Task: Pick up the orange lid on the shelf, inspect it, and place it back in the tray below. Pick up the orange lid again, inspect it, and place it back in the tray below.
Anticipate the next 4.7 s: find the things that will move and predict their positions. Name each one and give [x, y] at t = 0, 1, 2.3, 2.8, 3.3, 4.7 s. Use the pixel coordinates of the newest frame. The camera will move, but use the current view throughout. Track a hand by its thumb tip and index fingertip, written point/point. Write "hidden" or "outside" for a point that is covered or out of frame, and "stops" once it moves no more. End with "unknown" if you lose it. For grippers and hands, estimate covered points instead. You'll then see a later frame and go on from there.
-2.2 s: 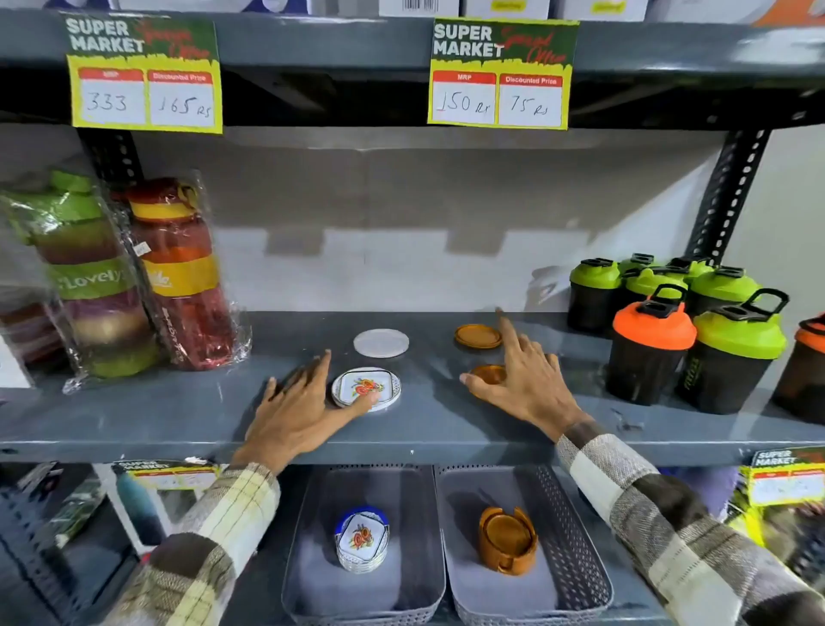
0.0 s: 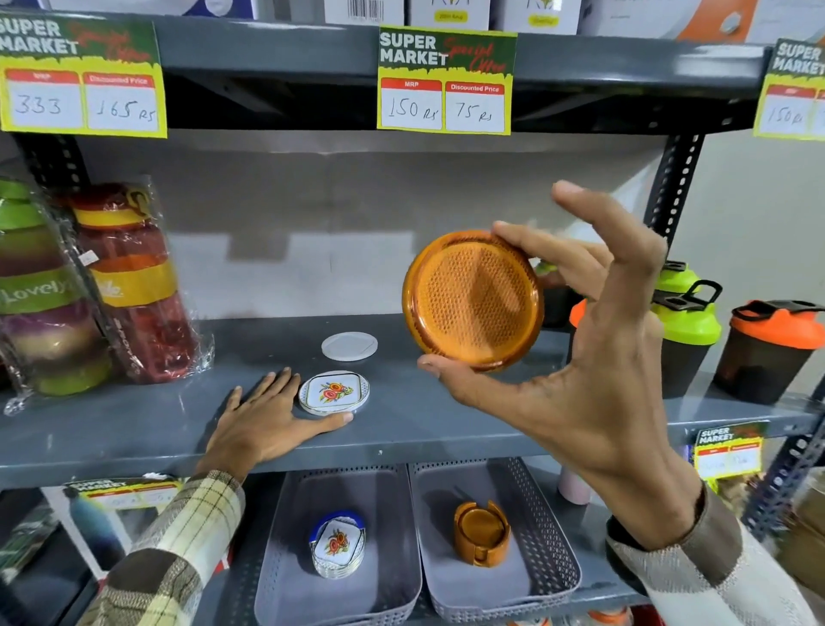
round orange lid: [473, 299] [482, 519] [474, 520] stops
round orange lid: [444, 336] [444, 336] [444, 336] [444, 336] [444, 336] [367, 293]
right hand: [423, 366]/[531, 209] [464, 543]/[493, 500] [459, 530]/[468, 491] [378, 419]/[395, 375] [424, 332]/[453, 301] [361, 389]/[413, 206]

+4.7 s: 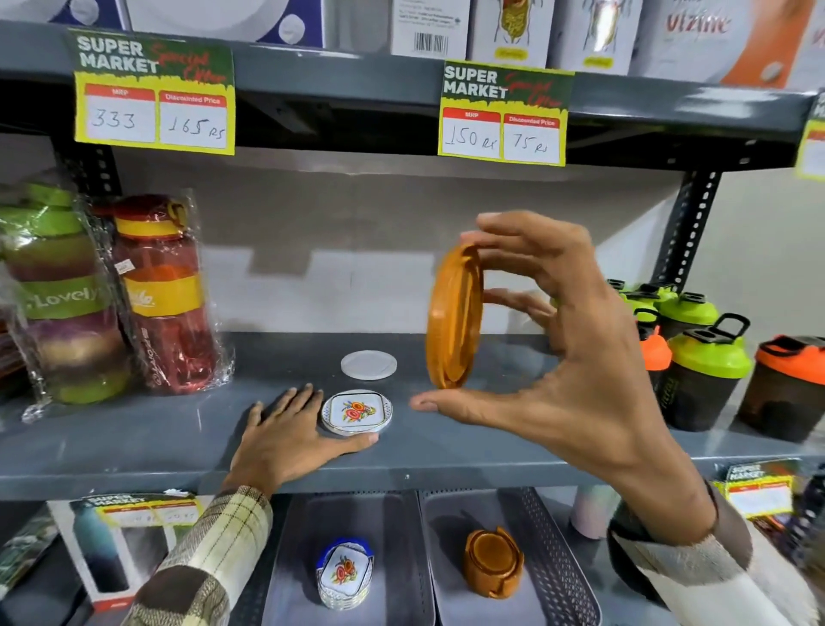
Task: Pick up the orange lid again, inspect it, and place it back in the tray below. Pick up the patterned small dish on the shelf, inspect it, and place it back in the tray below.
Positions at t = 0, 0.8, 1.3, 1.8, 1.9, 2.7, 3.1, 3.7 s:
round orange lid: [454, 316] [540, 378] [553, 509] [517, 551] [511, 548] [495, 550] stops
right hand: [429, 413]/[491, 232] [526, 443]/[588, 342] [536, 562]/[596, 493] [503, 584]/[544, 542] [497, 581]/[536, 538] [484, 580]/[503, 530] [479, 564]/[504, 516] [511, 588]/[498, 473]

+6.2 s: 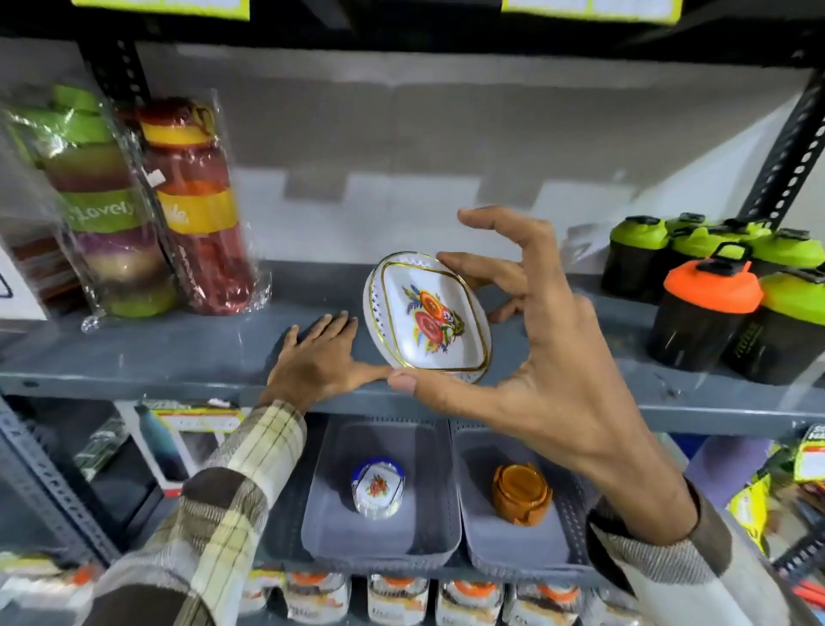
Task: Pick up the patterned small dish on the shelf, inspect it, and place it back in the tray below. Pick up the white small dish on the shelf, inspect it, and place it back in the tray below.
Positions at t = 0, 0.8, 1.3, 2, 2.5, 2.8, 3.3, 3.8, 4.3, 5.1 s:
small floral patterned dish: [428, 320] [383, 498] [375, 498] [374, 486] stops
small white dish with floral face: [405, 297] [405, 297] [405, 297] [405, 297] [405, 297] [405, 297] [405, 297] [405, 297] [400, 296] [419, 214]
left hand: [380, 363]/[356, 317] [408, 366]/[356, 316] stops
right hand: [387, 405]/[452, 238] [363, 529]/[379, 485] [360, 520]/[373, 484] [379, 519]/[375, 465] [372, 512]/[377, 456] [384, 503]/[386, 436] [415, 367]/[429, 309] [388, 299]/[415, 257] [382, 307]/[411, 259] [376, 284]/[453, 127]

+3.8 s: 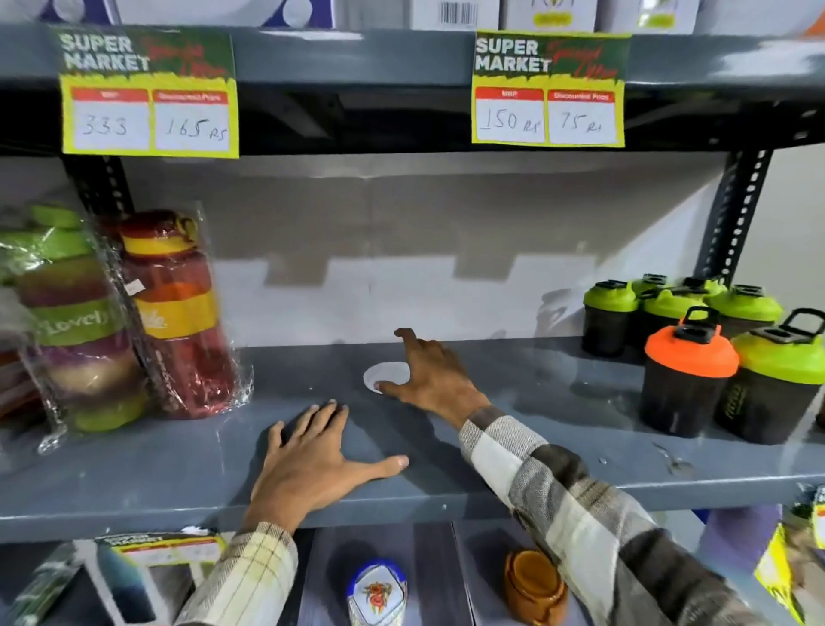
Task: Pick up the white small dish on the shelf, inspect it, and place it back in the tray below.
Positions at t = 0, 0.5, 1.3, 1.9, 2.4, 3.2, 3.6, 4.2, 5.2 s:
small white dish with floral face: [388, 377] [388, 377] [409, 322] [429, 325] [443, 393] [449, 593] outside [382, 618] [375, 597]
right hand: [376, 385]/[400, 337] [370, 393]/[396, 339] [371, 397]/[437, 243] [387, 406]/[451, 243] [420, 507]/[495, 339] outside/[472, 564] outside/[411, 616] outside/[391, 608] outside/[379, 569]

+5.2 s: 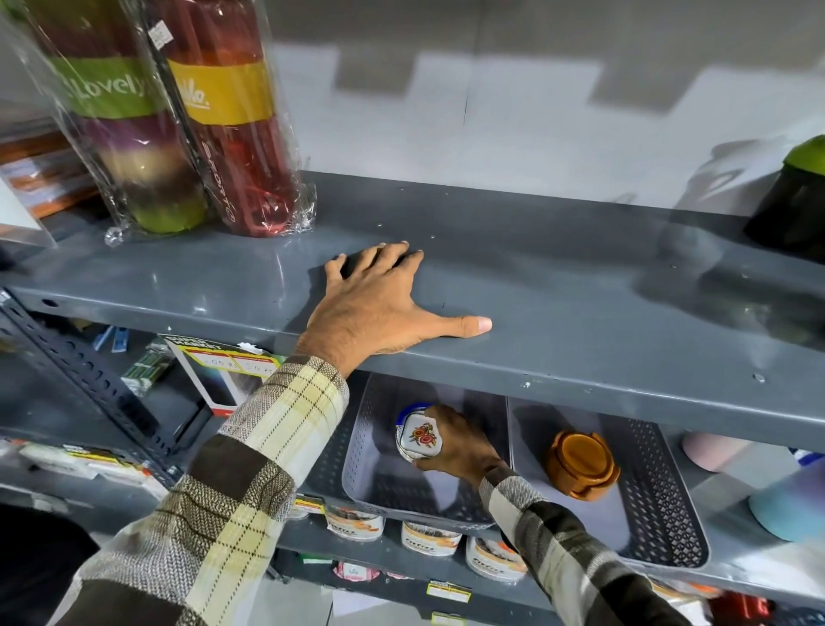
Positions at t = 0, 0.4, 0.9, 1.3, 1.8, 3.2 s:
right hand: [414, 468]/[428, 415] [414, 462]/[432, 411] [418, 454]/[432, 408] [414, 470]/[420, 389] [418, 470]/[414, 398] [584, 499]/[570, 421]

